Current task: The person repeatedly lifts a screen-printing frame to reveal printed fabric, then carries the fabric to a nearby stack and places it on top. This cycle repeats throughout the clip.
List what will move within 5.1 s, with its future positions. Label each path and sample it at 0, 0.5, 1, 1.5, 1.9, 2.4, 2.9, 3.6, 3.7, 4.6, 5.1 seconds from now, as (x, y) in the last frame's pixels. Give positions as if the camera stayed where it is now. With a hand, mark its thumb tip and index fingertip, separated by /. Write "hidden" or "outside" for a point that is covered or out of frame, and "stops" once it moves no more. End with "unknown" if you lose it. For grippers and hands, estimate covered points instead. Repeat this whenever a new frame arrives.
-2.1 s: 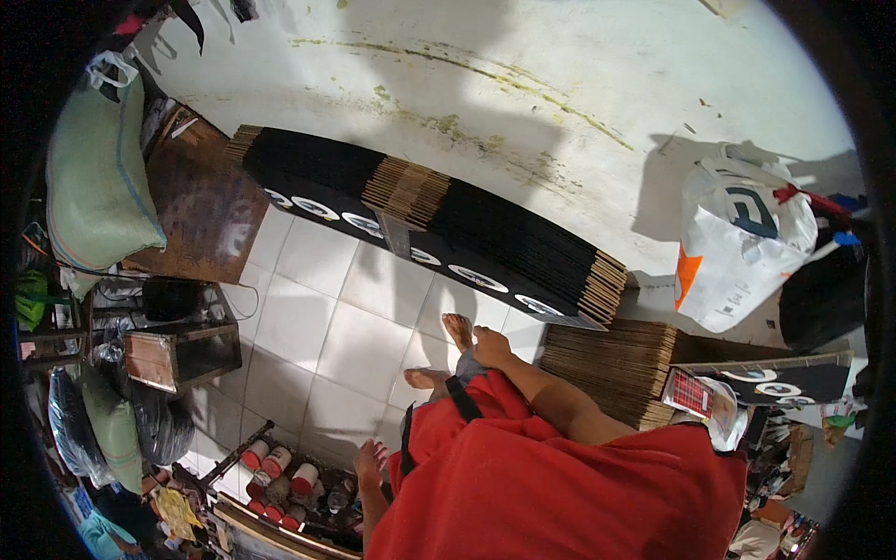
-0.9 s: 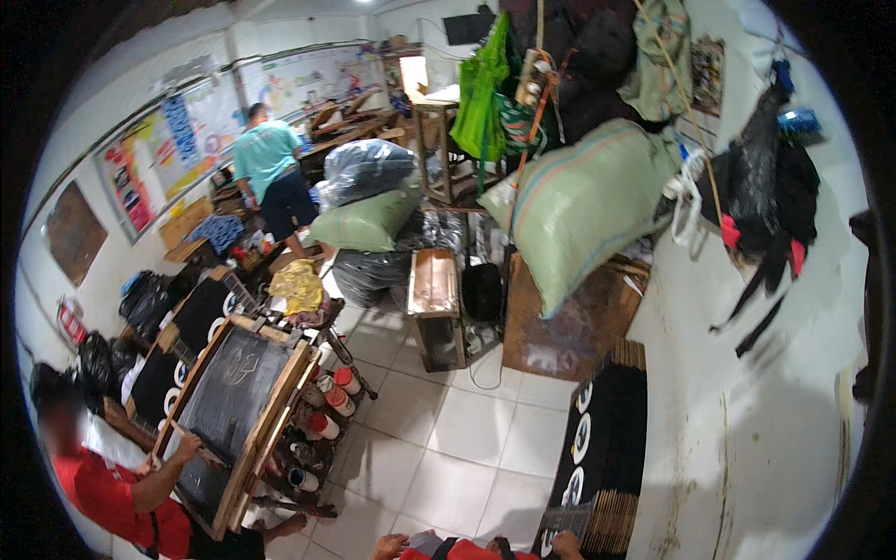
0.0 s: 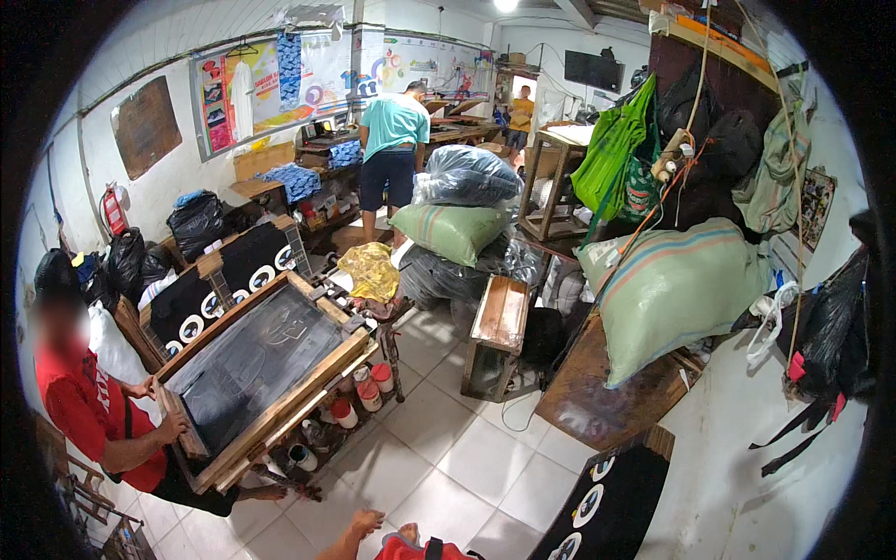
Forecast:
left hand: (383, 515)/(383, 517) (387, 545)/(388, 547) (392, 554)/(393, 555) outside (391, 555)/(392, 557) (387, 555)/(388, 558) (391, 558)/(393, 559) (389, 559)/(388, 559) (389, 559)/(387, 559) outside (386, 552)/(387, 554)

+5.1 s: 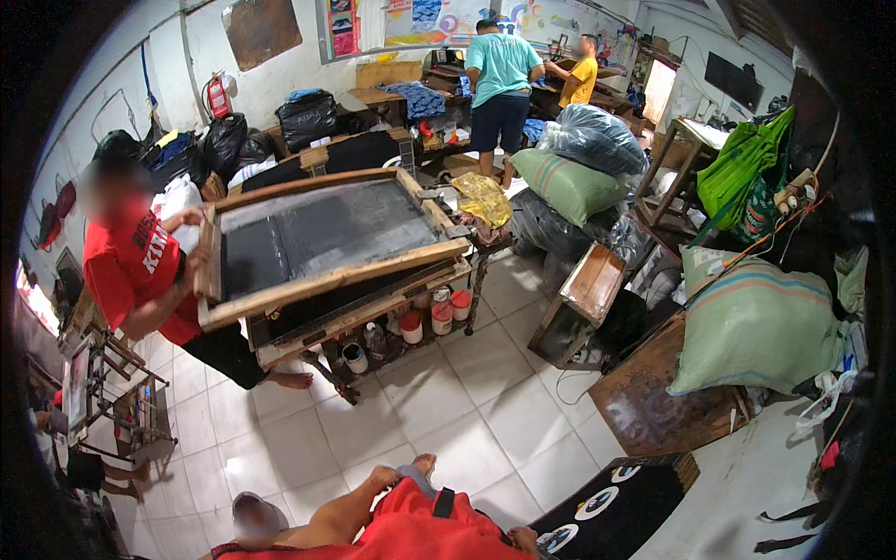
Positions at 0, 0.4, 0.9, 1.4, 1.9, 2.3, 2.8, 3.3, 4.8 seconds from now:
board with black cat-print fabric: (357, 305) (340, 276) (339, 269) (329, 243) (350, 344) (471, 413) (606, 431) (636, 441) (530, 519)
left hand: (401, 474)/(400, 476) (349, 307)/(357, 313) (339, 299)/(349, 299) (339, 278)/(340, 280) (319, 448)/(312, 454) (378, 541)/(382, 518) (424, 457)/(467, 460) (458, 410)/(497, 430) (360, 445)/(353, 447)
right hand: (509, 532)/(509, 536) (526, 535)/(523, 539) (502, 484)/(503, 483) (514, 507)/(516, 508) (572, 455)/(571, 454) (666, 505)/(654, 502) outside unknown

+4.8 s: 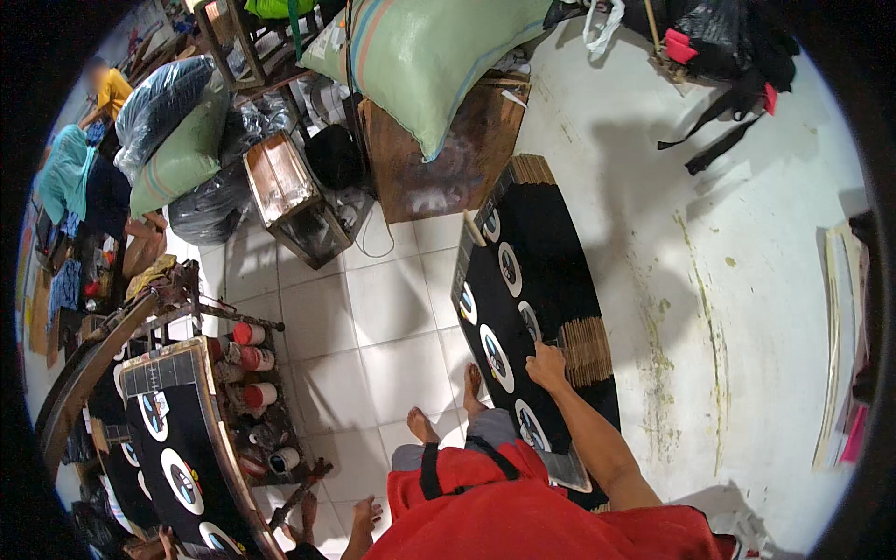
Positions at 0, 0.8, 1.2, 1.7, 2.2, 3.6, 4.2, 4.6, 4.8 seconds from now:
board with black cat-print fabric: (497, 357) (506, 280) (507, 273) (505, 274) (509, 268) stops
left hand: (372, 494)/(374, 499) (418, 494)/(418, 498) (412, 477)/(410, 482) (408, 480)/(405, 484) (402, 463)/(400, 467) (368, 452)/(370, 452) (436, 478)/(432, 471) (456, 488)/(452, 482) (450, 484)/(444, 478)
right hand: (531, 357)/(538, 349) (532, 275)/(538, 273) (530, 277)/(536, 273) (529, 276)/(536, 274) (547, 314)/(557, 306) (530, 430)/(535, 433) (552, 412)/(559, 409) (532, 380)/(532, 382) (531, 387)/(532, 389)

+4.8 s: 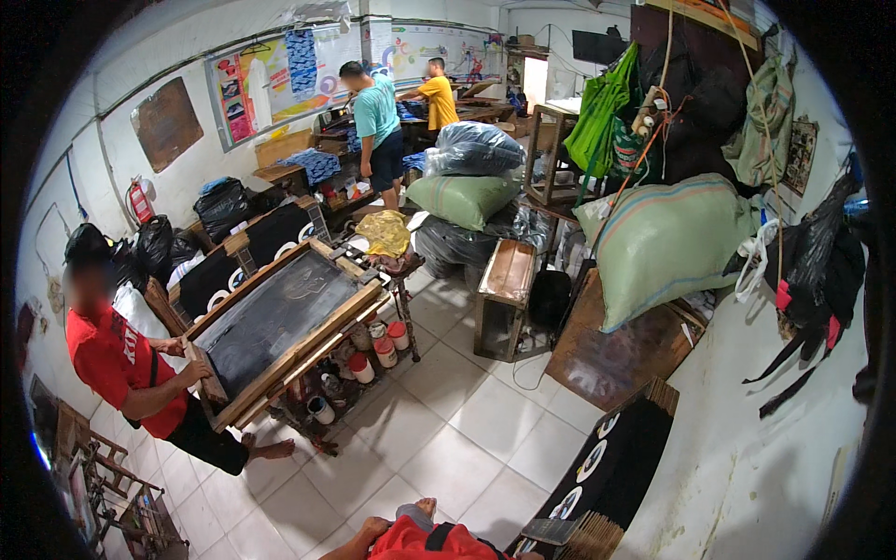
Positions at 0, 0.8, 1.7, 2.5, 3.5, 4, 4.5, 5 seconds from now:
board with black cat-print fabric: hidden hidden hidden hidden hidden (303, 369) (278, 335) (259, 316)
left hand: (392, 532)/(394, 527) (390, 530)/(392, 527) (390, 519)/(391, 520) (386, 530)/(389, 527) (373, 466)/(373, 470) (348, 436)/(352, 439) (296, 370)/(302, 372) (279, 355)/(277, 356)
right hand: (517, 549)/(515, 552) (513, 551)/(512, 554) (507, 551)/(510, 554) (510, 554)/(515, 556) (491, 521)/(490, 522) (494, 547)/(496, 548) (495, 497)/(497, 496) (484, 468)/(484, 468)

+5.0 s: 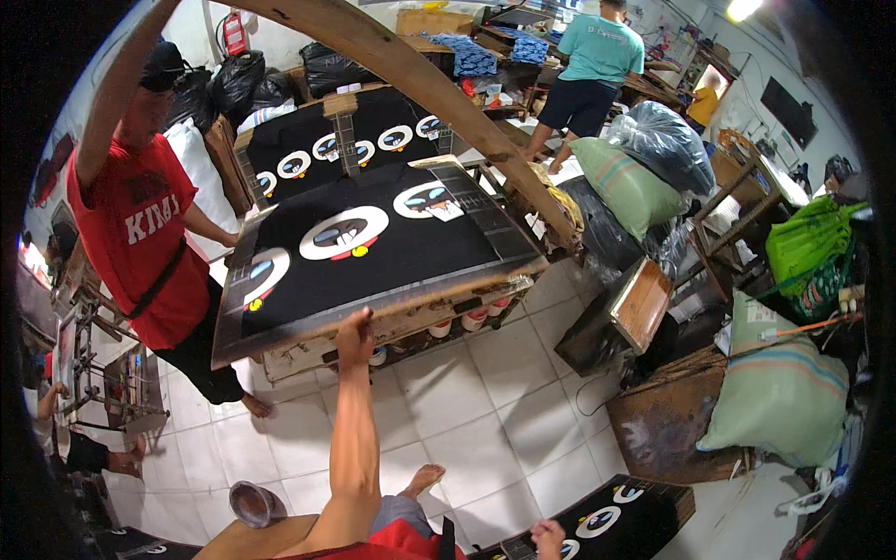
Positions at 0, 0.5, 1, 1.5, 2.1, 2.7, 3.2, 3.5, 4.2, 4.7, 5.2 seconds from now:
board with black cat-print fabric: (353, 245) (433, 454) outside outside outside outside outside outside stops
left hand: (364, 314)/(360, 315) outside/(355, 556) outside (485, 548)/(510, 536) (370, 454)/(369, 452) (405, 514)/(409, 498) (343, 510)/(345, 498) (369, 522)/(371, 508) (363, 522)/(363, 507) (366, 516)/(366, 503) (397, 494)/(398, 482)
right hand: (538, 526)/(538, 525) (656, 512)/(660, 505) (756, 549)/(780, 527) unknown

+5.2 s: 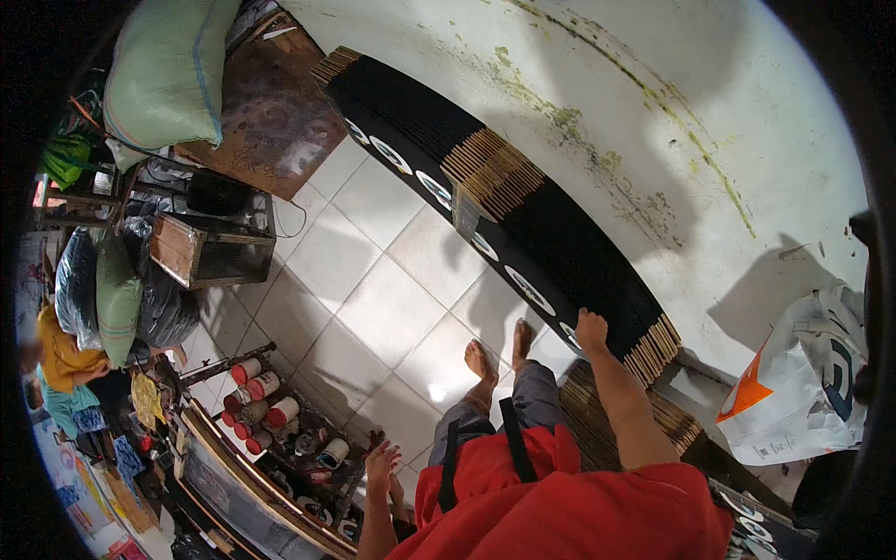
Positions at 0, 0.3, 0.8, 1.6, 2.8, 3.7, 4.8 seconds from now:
board with black cat-print fabric: (532, 290) (534, 288) (532, 290) (531, 291) (390, 308) (390, 308) hidden
left hand: (391, 450)/(388, 443) (379, 441)/(374, 434) (390, 452)/(386, 446) (410, 461)/(405, 456) (439, 421)/(433, 409) (419, 399)/(422, 396) (412, 393)/(406, 389)

